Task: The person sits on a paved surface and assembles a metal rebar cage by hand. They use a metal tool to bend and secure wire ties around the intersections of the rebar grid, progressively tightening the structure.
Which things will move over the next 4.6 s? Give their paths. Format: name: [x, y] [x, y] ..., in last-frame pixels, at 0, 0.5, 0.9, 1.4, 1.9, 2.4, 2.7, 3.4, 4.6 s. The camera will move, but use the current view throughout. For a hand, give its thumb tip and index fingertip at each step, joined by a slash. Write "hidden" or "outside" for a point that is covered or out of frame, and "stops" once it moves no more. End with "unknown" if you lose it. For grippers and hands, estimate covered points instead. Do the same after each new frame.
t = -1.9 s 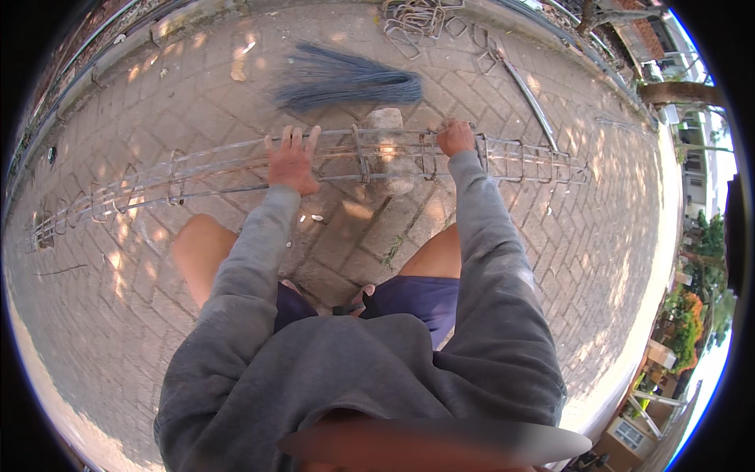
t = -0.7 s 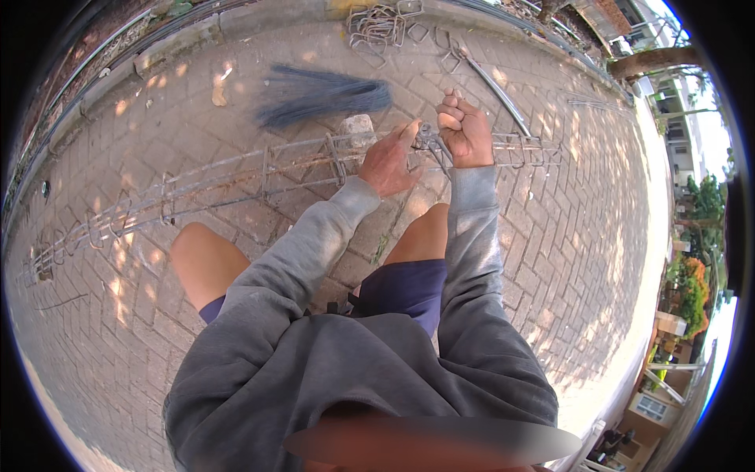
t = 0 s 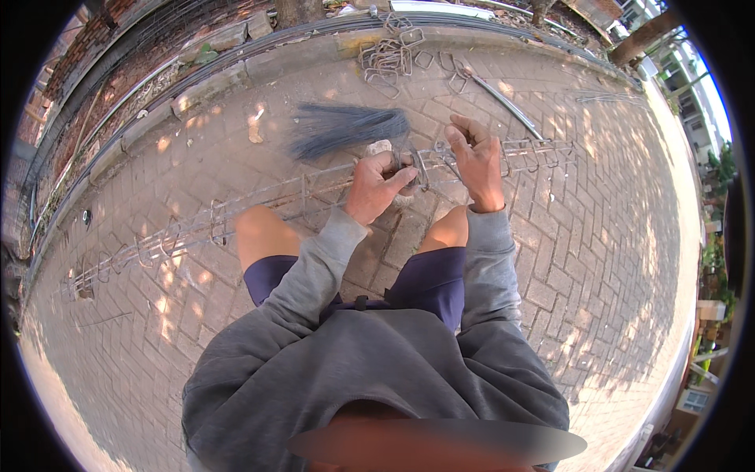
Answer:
small coil of tie wire: [409, 169] [401, 171] [384, 185] [369, 170] [337, 196] [375, 231] [384, 208] hidden hidden
left hand: [413, 171]/[413, 167] [399, 196]/[402, 192] [380, 188]/[386, 182] [347, 169]/[355, 152] [325, 211]/[330, 203] [369, 220]/[371, 213] [315, 175]/[324, 164] [378, 205]/[353, 172] [334, 208]/[351, 155]
right hand: [445, 126]/[453, 119] [411, 176]/[420, 139] [381, 205]/[389, 163] [396, 185]/[392, 168] [404, 200]/[395, 180] [381, 231]/[381, 230] [413, 201]/[409, 203] [407, 213]/[405, 212] [414, 216]/[409, 221]

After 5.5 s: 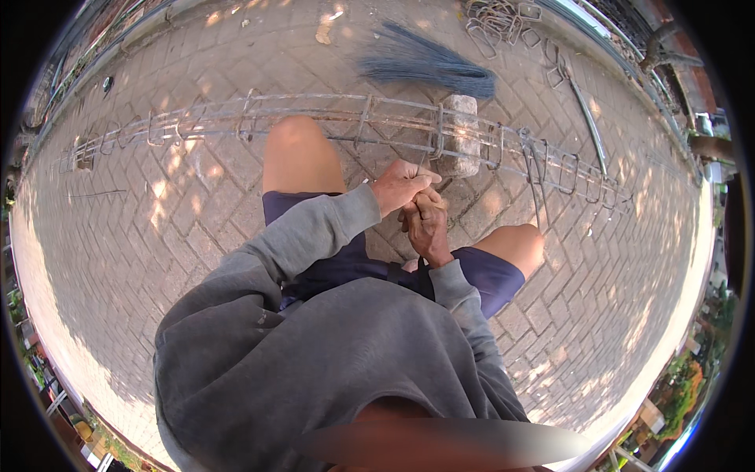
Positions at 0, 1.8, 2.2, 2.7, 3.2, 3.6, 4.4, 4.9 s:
long-handled steel pincers: [533, 169] [338, 203] [345, 202] [354, 204] [325, 208] [368, 197] [383, 190] [383, 193]
left hand: [432, 185]/[433, 176] [279, 107]/[275, 102] stops
right hand: [404, 204]/[403, 200] [333, 235]/[338, 240] [334, 231]/[342, 230] [335, 230]/[344, 231] [329, 239]/[335, 237] [356, 225]/[359, 219] [406, 225]/[403, 192] [389, 225]/[397, 223]

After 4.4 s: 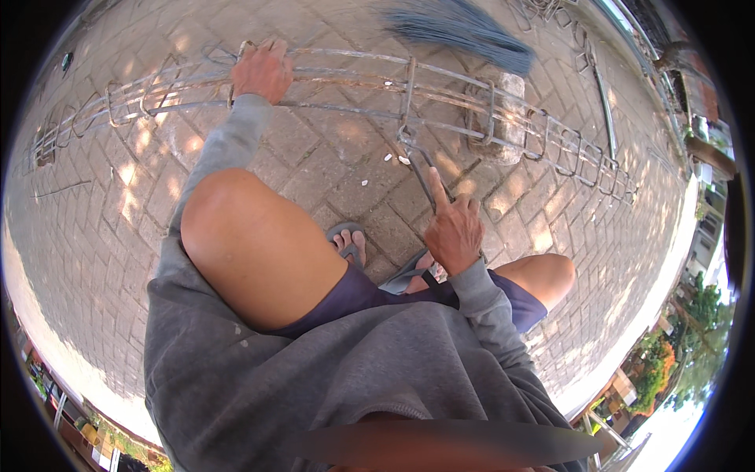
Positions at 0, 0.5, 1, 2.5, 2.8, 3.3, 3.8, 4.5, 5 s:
long-handled steel pincers: [425, 179] [417, 179] [417, 175] [444, 216] stops
small coil of tie wire: hidden hidden hidden [502, 273] [495, 251] [522, 223] [481, 161] [516, 167] [517, 158]
left hand: [284, 57]/[280, 49] [283, 60]/[279, 51] [276, 58]/[274, 45] [498, 84]/[508, 85] [484, 55]/[483, 49] [456, 99]/[467, 78] [453, 85]/[443, 78] [467, 77]/[460, 80] [470, 77]/[467, 78]
right hand: [442, 217]/[440, 178] [420, 213]/[427, 210] [427, 204]/[426, 179] [519, 199]/[518, 194] [522, 170]/[520, 163] [535, 160]/[530, 153] [491, 106]/[484, 101] [504, 108]/[494, 112] [505, 97]/[500, 102]

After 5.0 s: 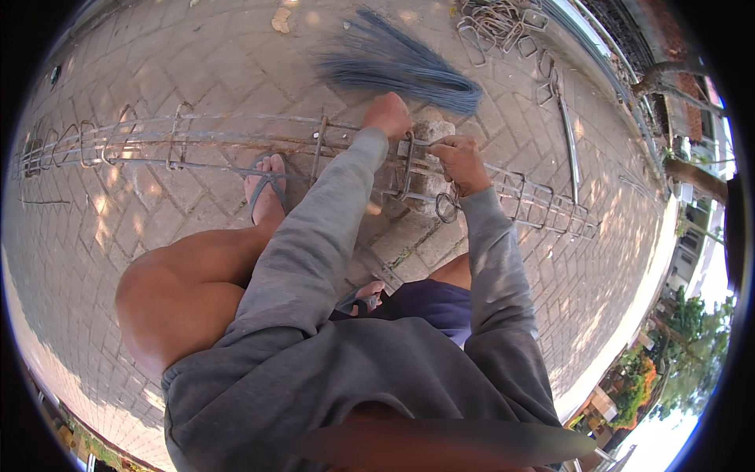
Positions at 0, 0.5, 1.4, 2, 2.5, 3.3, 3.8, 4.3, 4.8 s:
small coil of tie wire: [447, 206] [427, 212] [419, 209] [423, 203] [420, 202] [415, 201] [410, 200] [399, 203] [409, 193]
left hand: [404, 122]/[402, 123] [413, 113]/[411, 109] [413, 107]/[413, 104] [412, 124]/[419, 123] [398, 114]/[403, 112] [420, 138]/[404, 138] [390, 131]/[405, 123] [385, 129]/[409, 120] [403, 126]/[413, 121]
right hand: [433, 145]/[429, 150] [423, 156]/[421, 153] [419, 151]/[419, 145] [416, 149]/[420, 140] [414, 146]/[429, 128] [412, 155]/[416, 140] [419, 152]/[424, 142] [413, 152]/[416, 147] [411, 150]/[415, 142]

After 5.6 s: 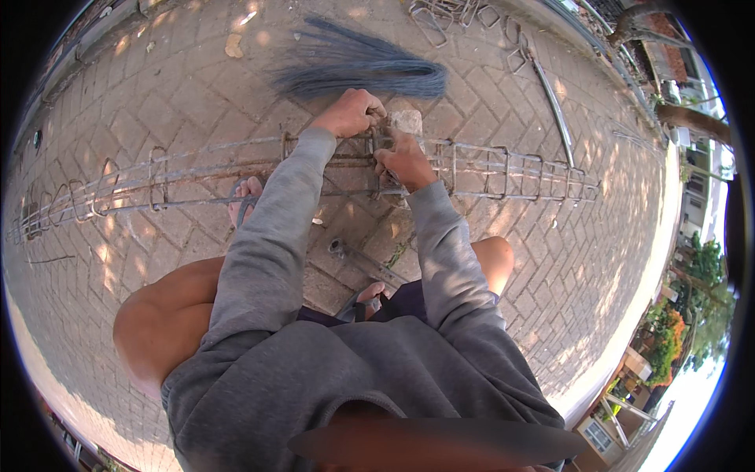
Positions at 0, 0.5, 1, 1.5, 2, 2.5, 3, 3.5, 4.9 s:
small coil of tie wire: [393, 185] [400, 185] [412, 173] [432, 156] [420, 178] [411, 209] [410, 214] [426, 198] [405, 191]
left hand: [371, 121]/[381, 113] [365, 126]/[369, 120] [363, 125]/[375, 124] [355, 126]/[359, 127] [356, 153]/[359, 156] [351, 153]/[349, 150] [360, 136]/[358, 146] [363, 142]/[353, 151] [350, 133]/[350, 127]
right hand: [377, 152]/[383, 130] [388, 153]/[384, 133] [384, 153]/[378, 131] [392, 145]/[380, 134] [388, 149]/[371, 136] [396, 158]/[388, 133] [391, 156]/[387, 148] [393, 152]/[385, 150] [382, 139]/[382, 143]

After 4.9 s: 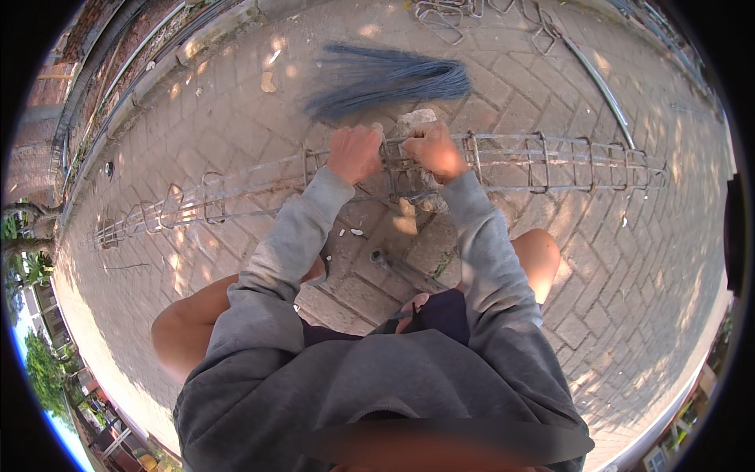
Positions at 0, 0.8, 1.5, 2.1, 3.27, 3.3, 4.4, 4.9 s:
long-handled steel pincers: [407, 274] hidden hidden hidden hidden hidden [412, 266] [450, 243]
small coil of tie wire: [435, 195] [454, 159] [452, 190] [439, 153] [468, 140] [472, 141] [450, 111] [468, 102]
left hand: [372, 143]/[371, 137] [386, 144]/[385, 140] [388, 140]/[386, 138] [395, 142]/[353, 126] [396, 146]/[370, 131] [394, 148]/[372, 130] [377, 147]/[401, 133] [386, 146]/[409, 128]
right hand: [403, 144]/[405, 148] [424, 132]/[423, 139] [415, 136]/[416, 139] [380, 137]/[381, 134] [423, 132]/[429, 143] [429, 125]/[433, 141] [406, 280]/[406, 258] [419, 245]/[419, 249]

